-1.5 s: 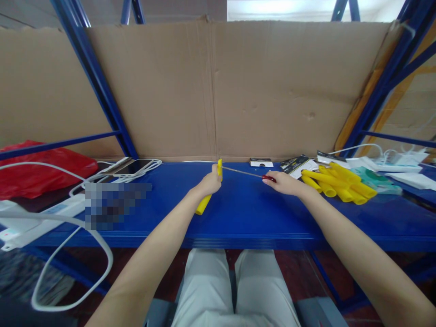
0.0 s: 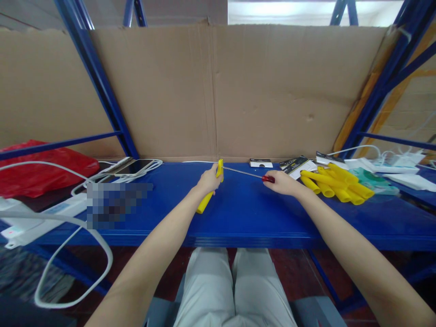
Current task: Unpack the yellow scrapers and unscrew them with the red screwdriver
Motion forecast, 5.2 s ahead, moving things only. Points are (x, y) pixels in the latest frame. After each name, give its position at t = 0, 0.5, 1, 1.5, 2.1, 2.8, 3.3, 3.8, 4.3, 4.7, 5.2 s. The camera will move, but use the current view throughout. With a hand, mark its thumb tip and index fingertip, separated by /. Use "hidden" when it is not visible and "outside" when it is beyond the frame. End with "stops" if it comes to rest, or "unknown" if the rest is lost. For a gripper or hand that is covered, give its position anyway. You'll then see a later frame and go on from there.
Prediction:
red screwdriver: (258, 176) (258, 178) (260, 178) (263, 185) (259, 188) stops
small yellow clamp plate: hidden hidden hidden hidden hidden (227, 167) (233, 170) (243, 165) (259, 180) (258, 169) (247, 170)
left hand: (222, 175)/(220, 167) (221, 176)/(221, 168) (223, 176)/(223, 171) (223, 175)/(223, 171) (226, 177)/(226, 173) (230, 177)/(229, 172) (229, 177)/(228, 173) (226, 176)/(225, 170) (223, 173)/(219, 165) stops
right hand: (265, 181)/(265, 183) (265, 183)/(267, 181) (267, 182)/(270, 181) (271, 190)/(275, 185) (237, 171)/(236, 171) (228, 173)/(228, 170) (229, 175)/(231, 173) (242, 162)/(242, 162) (251, 177)/(253, 178) (255, 163)/(258, 164) (252, 173)/(252, 175)

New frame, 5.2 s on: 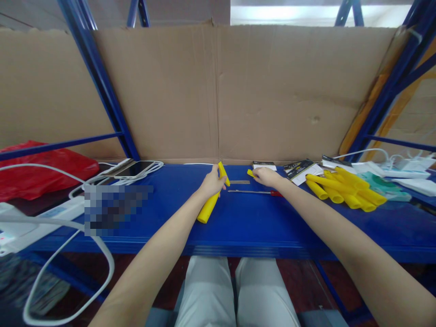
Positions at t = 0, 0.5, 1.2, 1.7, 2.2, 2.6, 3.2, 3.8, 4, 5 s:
metal scraper blade: (240, 183) (240, 183) (239, 178) (281, 172) (281, 176) stops
tiny metal screw: (236, 191) (236, 191) (236, 191) (236, 191) (236, 191) (236, 191) (236, 191) (235, 190) (234, 189) (264, 169)
right hand: (256, 177)/(255, 179) (253, 181)/(255, 179) (244, 178)/(244, 180) (279, 175)/(281, 177) (281, 177)/(284, 179) (281, 179)/(281, 179) (247, 182)/(245, 185) (236, 190)/(233, 191) (235, 191)/(234, 192) (265, 170)/(263, 171)

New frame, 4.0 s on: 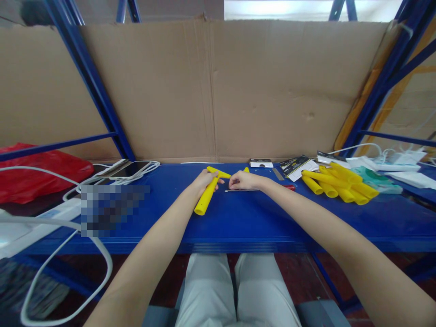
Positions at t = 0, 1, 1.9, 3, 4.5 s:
yellow scraper: (209, 190) (213, 190) (219, 192) (226, 188) (219, 181)
tiny metal screw: (230, 187) (260, 166) (265, 168) hidden hidden
left hand: (219, 172)/(216, 170) (223, 172)/(223, 171) (235, 173)/(232, 169) (239, 182)/(237, 168) (229, 178)/(232, 172)
right hand: (231, 189)/(230, 190) (261, 167)/(260, 169) (267, 168)/(264, 169) (242, 172)/(237, 165) (241, 177)/(242, 177)

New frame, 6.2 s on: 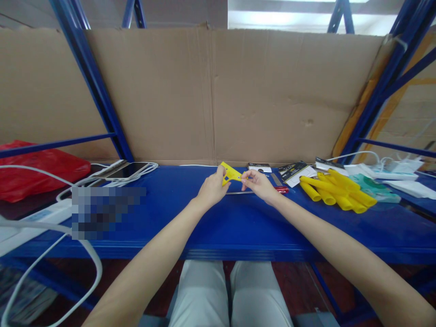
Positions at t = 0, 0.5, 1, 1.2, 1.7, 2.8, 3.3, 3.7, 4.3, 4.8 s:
yellow scraper: (218, 185) (234, 174) (203, 174) (200, 180) (222, 176) (239, 174) stops
left hand: (228, 183)/(227, 175) (227, 185)/(226, 179) (207, 174)/(204, 176) (202, 176)/(198, 176) (225, 188)/(227, 181) (247, 182)/(244, 175) (251, 182)/(253, 186) (249, 180)/(246, 176) (249, 177)/(244, 176) (246, 170)/(243, 167)
right hand: (239, 180)/(243, 179) (256, 168)/(260, 168) (262, 169)/(263, 166) (261, 169)/(262, 167) (261, 184)/(257, 182) (265, 194)/(263, 187) (266, 187)/(265, 184) (266, 186)/(265, 183) (267, 186)/(265, 184) (280, 175)/(277, 174)

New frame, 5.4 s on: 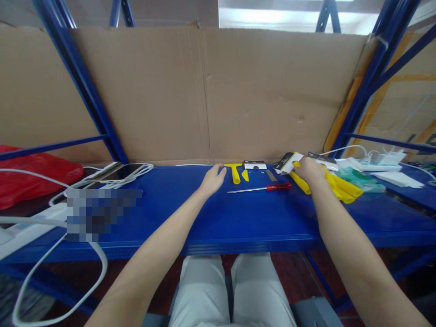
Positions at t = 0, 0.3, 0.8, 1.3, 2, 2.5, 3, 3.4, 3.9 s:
yellow scraper: (297, 173) (266, 160) (252, 174) (242, 177) (213, 163) (206, 176) (210, 180) stops
black and white packaging card: (288, 163) (254, 155) (241, 160) (231, 157) (237, 172) (260, 157) (258, 162) (256, 165) (254, 164)
left hand: (224, 169)/(225, 166) (236, 174)/(236, 168) (235, 169)/(236, 163) unknown
right hand: (294, 166)/(296, 164) (263, 162)/(263, 159) (244, 170)/(250, 169) (241, 170)/(245, 166) (247, 162)/(250, 169) (267, 155)/(271, 152) unknown

